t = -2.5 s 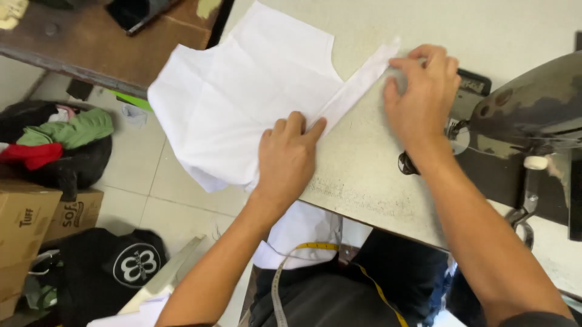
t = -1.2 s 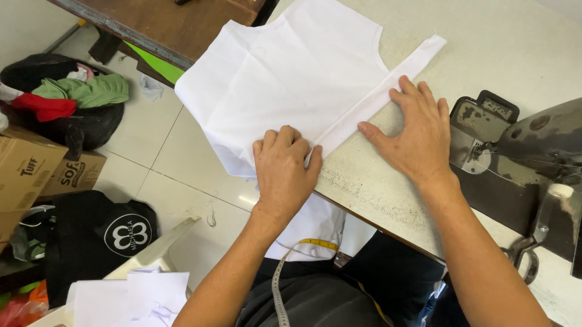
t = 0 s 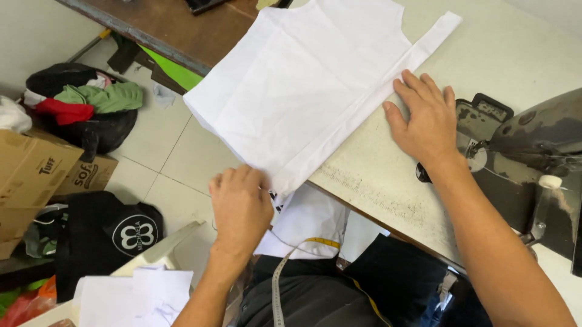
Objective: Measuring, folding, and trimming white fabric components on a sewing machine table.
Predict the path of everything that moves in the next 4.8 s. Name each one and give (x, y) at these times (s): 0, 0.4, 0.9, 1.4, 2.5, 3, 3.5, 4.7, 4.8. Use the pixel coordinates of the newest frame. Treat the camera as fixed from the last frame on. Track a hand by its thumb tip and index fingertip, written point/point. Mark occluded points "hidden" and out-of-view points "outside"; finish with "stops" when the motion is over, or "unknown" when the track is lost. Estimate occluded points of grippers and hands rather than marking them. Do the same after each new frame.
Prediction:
white fabric shirt panel: (296, 100) (296, 93) (296, 95) (294, 93) (298, 87) (299, 90) (297, 87) (289, 81) (289, 82)
left hand: (259, 192)/(263, 191) (328, 162)/(324, 158) (321, 143)/(318, 128) (335, 147)/(323, 118) (324, 132)/(345, 124) (327, 158)/(333, 137) (315, 154)/(325, 144) (315, 151)/(322, 142) (314, 151)/(320, 142)
right hand: (386, 104)/(395, 84) (382, 107)/(397, 84) (373, 106)/(398, 82) (369, 108)/(399, 81) (396, 84)/(407, 58) (374, 108)/(385, 87) (356, 117)/(386, 84) (359, 111)/(374, 84) (354, 114)/(375, 83)

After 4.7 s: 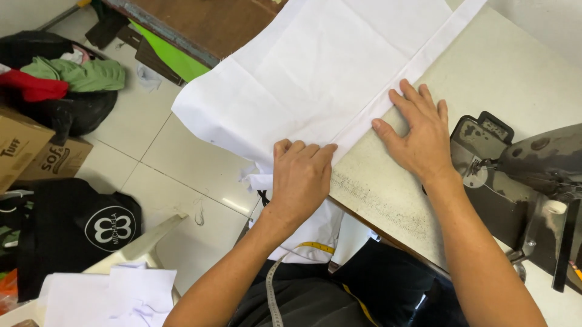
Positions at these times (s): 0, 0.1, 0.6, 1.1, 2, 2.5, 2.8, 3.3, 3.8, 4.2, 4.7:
white fabric shirt panel: (305, 84) (305, 84) (311, 77) (328, 69) (323, 69) (334, 57) (331, 56) (328, 58) (343, 46) stops
left hand: (327, 159)/(334, 150) (326, 158)/(333, 149) (328, 147)/(342, 141) (336, 159)/(339, 151) (321, 150)/(336, 149) (337, 158)/(337, 154) (321, 156)/(322, 154) (324, 162)/(325, 157) (338, 150)/(336, 147) (329, 162)/(328, 160) (327, 160)/(329, 158)
right hand: (374, 121)/(390, 94) (369, 124)/(390, 93) (402, 92)/(412, 65) (375, 126)/(383, 102) (399, 91)/(410, 64) (371, 122)/(381, 99) (365, 124)/(383, 98) (369, 124)/(389, 87) (375, 128)/(383, 100) (368, 126)/(386, 100) (357, 133)/(389, 97)

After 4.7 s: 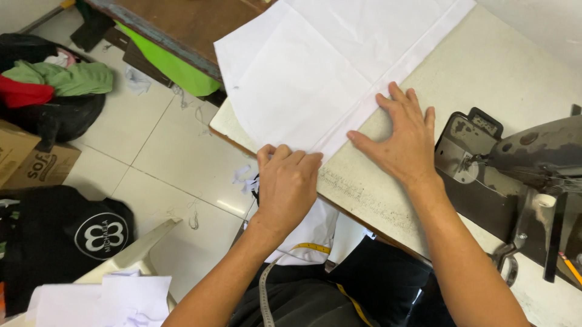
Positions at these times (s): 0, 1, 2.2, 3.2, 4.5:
white fabric shirt panel: (329, 50) (323, 68) (325, 73) (325, 84) (326, 134)
left hand: (318, 162)/(319, 160) (303, 204)/(289, 200) (317, 188)/(315, 210) (320, 196)/(317, 218) (419, 91)/(429, 74)
right hand: (347, 134)/(378, 97) (324, 170)/(352, 128) (339, 170)/(350, 133) (328, 187)/(362, 128) (370, 264)/(383, 231)

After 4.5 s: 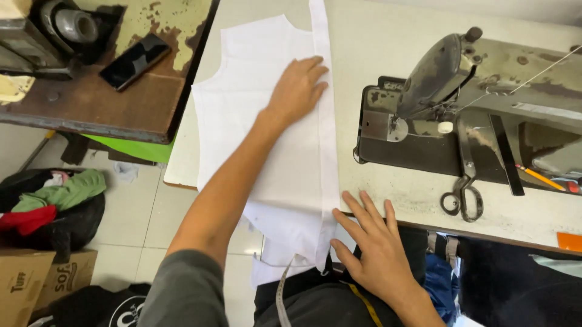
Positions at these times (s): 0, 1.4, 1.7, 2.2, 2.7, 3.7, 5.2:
white fabric shirt panel: (268, 150) (298, 188) (297, 187) (292, 188) (290, 170) (310, 172) (289, 130)
left hand: (324, 84)/(325, 69) (323, 110)/(313, 113) (328, 108)/(315, 111) (336, 108)/(321, 105) (328, 60)/(310, 67) (354, 80)/(340, 83) (327, 181)/(345, 127)
right hand: (332, 243)/(332, 210) (349, 247)/(343, 222) (346, 254)/(343, 232) (330, 272)/(328, 249) (327, 200)/(339, 212) (357, 279)/(358, 248) (486, 177)/(502, 152)

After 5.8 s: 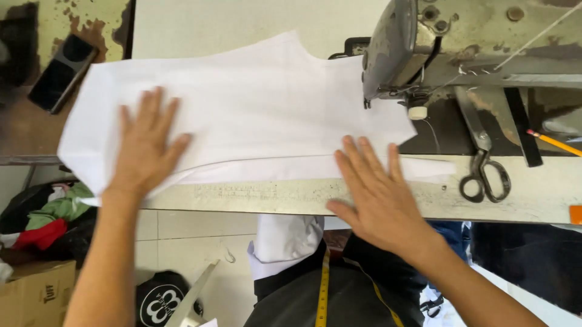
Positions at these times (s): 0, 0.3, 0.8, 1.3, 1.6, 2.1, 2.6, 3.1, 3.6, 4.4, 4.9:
white fabric shirt panel: (232, 114) (222, 119) (227, 104) (236, 101) (236, 101) (236, 105) (237, 104) (237, 104) (233, 98) (231, 91) (236, 88)
left hand: (188, 134)/(177, 97) (235, 132)/(226, 99) (335, 164)/(329, 139) (341, 162)/(331, 166) (341, 159)/(332, 161) (338, 152)/(331, 157) (352, 155)/(343, 159) (353, 155)/(342, 160) (342, 138)/(344, 113) (228, 113)/(218, 87) (340, 162)/(348, 143)
right hand: (324, 203)/(336, 150) (384, 130)/(390, 101) (382, 171)/(382, 146) (381, 170)/(378, 164) (384, 162)/(386, 167) (382, 155)/(385, 156) (384, 151)/(384, 156) (383, 152)/(389, 160) (376, 136)/(390, 133) (332, 202)/(347, 147) (377, 178)/(397, 133)

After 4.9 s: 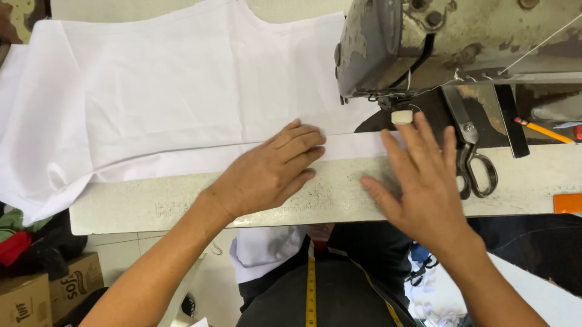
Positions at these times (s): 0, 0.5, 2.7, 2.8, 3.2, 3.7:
white fabric shirt panel: (182, 93) (178, 90) (169, 88) stops
left hand: (315, 171)/(323, 149) (326, 139)/(322, 133) (328, 174)/(336, 125) (330, 170)/(336, 120) (335, 163)/(336, 114) (334, 161)/(337, 115)
right hand: (357, 185)/(378, 135) (355, 136)/(357, 124) (387, 99)/(374, 87) (402, 93)/(388, 72) (368, 95)/(376, 84) (359, 87)/(373, 100)

